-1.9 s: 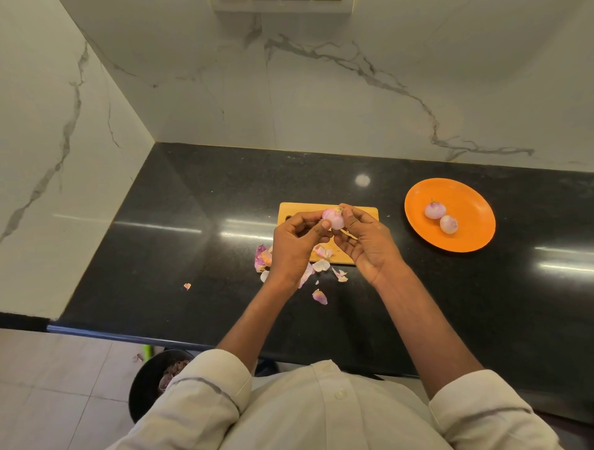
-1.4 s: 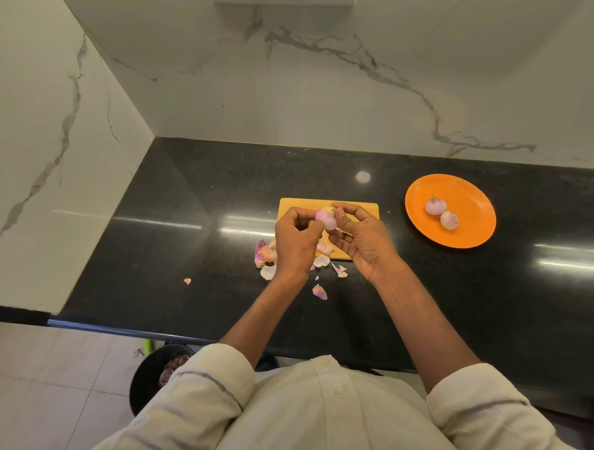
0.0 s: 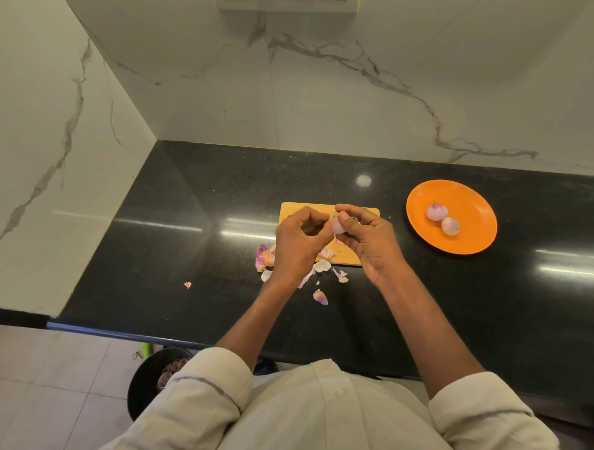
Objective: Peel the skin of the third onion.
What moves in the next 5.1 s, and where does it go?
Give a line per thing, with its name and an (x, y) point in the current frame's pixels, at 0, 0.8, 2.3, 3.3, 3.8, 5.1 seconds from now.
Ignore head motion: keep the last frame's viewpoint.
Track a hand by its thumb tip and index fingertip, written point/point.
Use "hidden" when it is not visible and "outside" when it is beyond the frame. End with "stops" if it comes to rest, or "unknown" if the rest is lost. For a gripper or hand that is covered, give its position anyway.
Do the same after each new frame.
small pink onion: (338, 224) (335, 220) (336, 225) (338, 217) (332, 217) (328, 217)
left hand: (332, 224)/(329, 221) (325, 218)/(323, 217) (325, 224)/(324, 217) (324, 221)/(324, 217) (326, 213)/(318, 217) (332, 220)/(322, 214)
right hand: (341, 217)/(338, 208) (341, 213)/(340, 204) (340, 217)/(337, 215) (341, 213)/(340, 205) (338, 212)/(335, 204) (329, 217)/(330, 204)

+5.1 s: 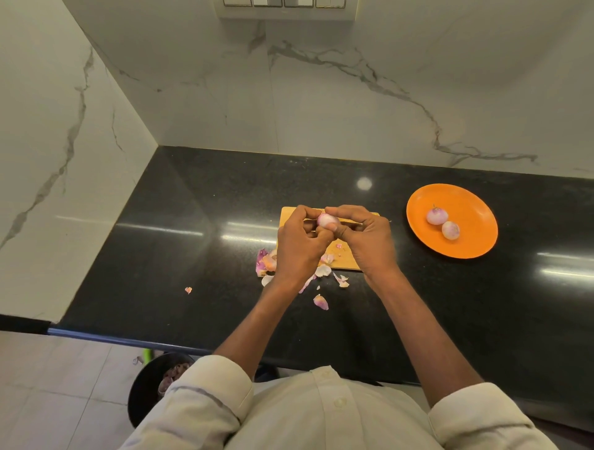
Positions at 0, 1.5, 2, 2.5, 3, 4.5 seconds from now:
small pink onion: (328, 222) (336, 220) (336, 219) (344, 224) (344, 223) (342, 228)
left hand: (331, 226)/(322, 219) (322, 219)/(323, 224) (325, 223)/(325, 223) (320, 221)/(321, 224) (320, 228)/(319, 225) (321, 229)/(326, 222)
right hand: (329, 223)/(330, 210) (344, 219)/(339, 208) (345, 214)/(337, 206) (356, 213)/(337, 211) (352, 209)/(341, 210) (350, 224)/(340, 225)

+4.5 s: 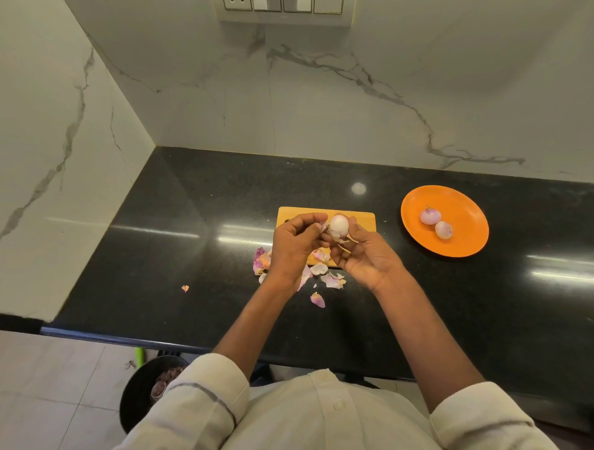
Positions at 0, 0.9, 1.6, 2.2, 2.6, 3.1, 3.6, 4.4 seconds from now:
left hand: (318, 227)/(324, 220) (330, 234)/(330, 224) (329, 224)/(329, 213) (336, 226)/(327, 229) (325, 222)/(324, 218) (317, 215)/(314, 214) (325, 221)/(323, 207) (336, 228)/(328, 216)
right hand: (346, 222)/(337, 222) (338, 218)/(334, 225) (338, 218)/(335, 220) (335, 224)/(343, 219) (336, 219)/(343, 216) (338, 216)/(336, 210) (340, 218)/(339, 207) (338, 212)/(332, 212)

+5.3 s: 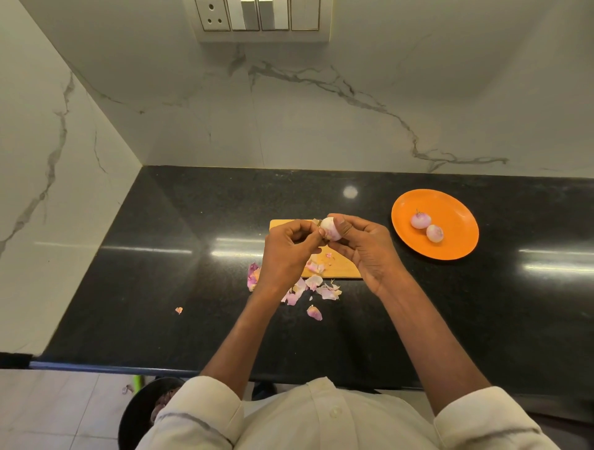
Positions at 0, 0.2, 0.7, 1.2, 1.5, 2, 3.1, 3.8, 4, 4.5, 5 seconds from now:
small pink onion: (330, 228) (331, 231) (329, 226) (328, 230) (322, 226) (327, 219) (334, 213) (335, 214) (332, 214) (330, 213) (335, 209)
left hand: (319, 232)/(320, 233) (318, 235)/(318, 240) (319, 231)/(315, 232) (322, 231)/(320, 228) (324, 230)/(318, 225) (317, 225)/(317, 224) (322, 213)/(325, 216) (324, 212)/(324, 215) (324, 217)/(322, 214) (336, 215)/(322, 215) (324, 212)/(322, 211)
right hand: (338, 220)/(333, 216) (340, 226)/(333, 220) (339, 219)/(328, 215) (337, 226)/(328, 214) (330, 224)/(321, 211) (334, 218)/(328, 204) (343, 211)/(336, 200) (347, 206)/(330, 203) (341, 203)/(325, 203) (336, 206)/(326, 199) (345, 201)/(334, 197)

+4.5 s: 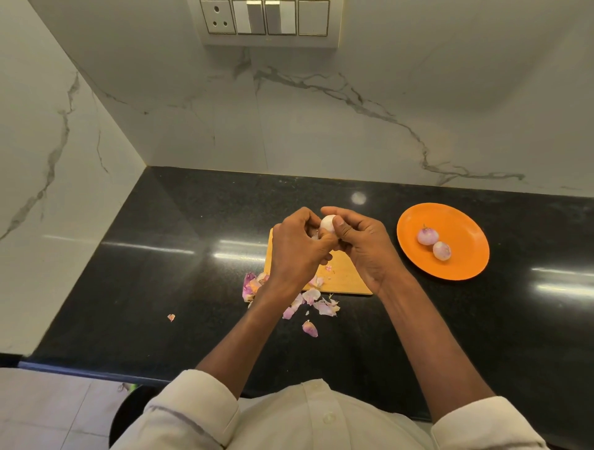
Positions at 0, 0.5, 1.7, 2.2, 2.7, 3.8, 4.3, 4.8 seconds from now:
small pink onion: (329, 227) (335, 224) (321, 237) (317, 238) (325, 240) (307, 256) (318, 248) (314, 252)
left hand: (335, 230)/(321, 229) (322, 227)/(322, 225) (319, 243)/(316, 232) (324, 237)/(313, 237) (314, 240)/(312, 230) (310, 260)/(299, 254) (312, 249)/(307, 250) (290, 245)/(291, 251)
right hand: (336, 220)/(326, 212) (346, 216)/(335, 211) (327, 228)/(323, 224) (320, 228)/(318, 225) (331, 229)/(325, 224) (311, 249)/(306, 242) (323, 248)/(321, 236) (323, 253)/(313, 239)

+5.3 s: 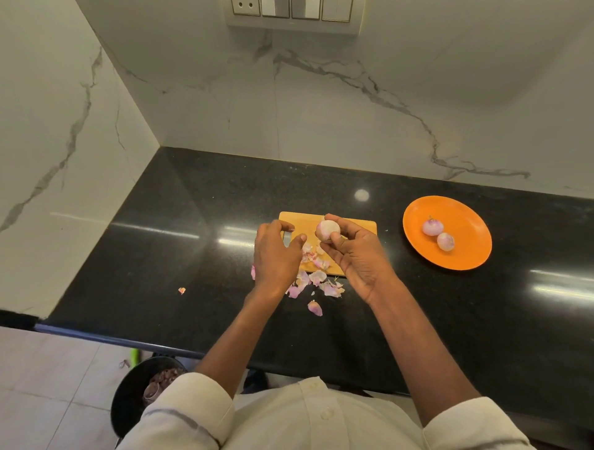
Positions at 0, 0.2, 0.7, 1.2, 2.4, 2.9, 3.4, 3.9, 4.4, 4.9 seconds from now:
small pink onion: (328, 231) (329, 227) (329, 226) (321, 223) (327, 226) (331, 227) (328, 231) (332, 227) (339, 229) (335, 241)
left hand: (301, 233)/(292, 227) (318, 225)/(312, 224) (323, 225)/(322, 229) (318, 226)/(314, 225) (327, 227)/(318, 229) (323, 232)/(322, 227) (329, 234)/(317, 231) (320, 228)/(317, 228) (317, 231)/(321, 232) (312, 247)/(310, 240)
right hand: (331, 238)/(326, 220) (330, 233)/(329, 215) (330, 232)/(330, 211) (323, 230)/(322, 209) (332, 232)/(328, 215) (336, 226)/(330, 212) (332, 230)/(327, 218) (339, 223)/(330, 211) (346, 228)/(328, 225) (340, 233)/(336, 232)

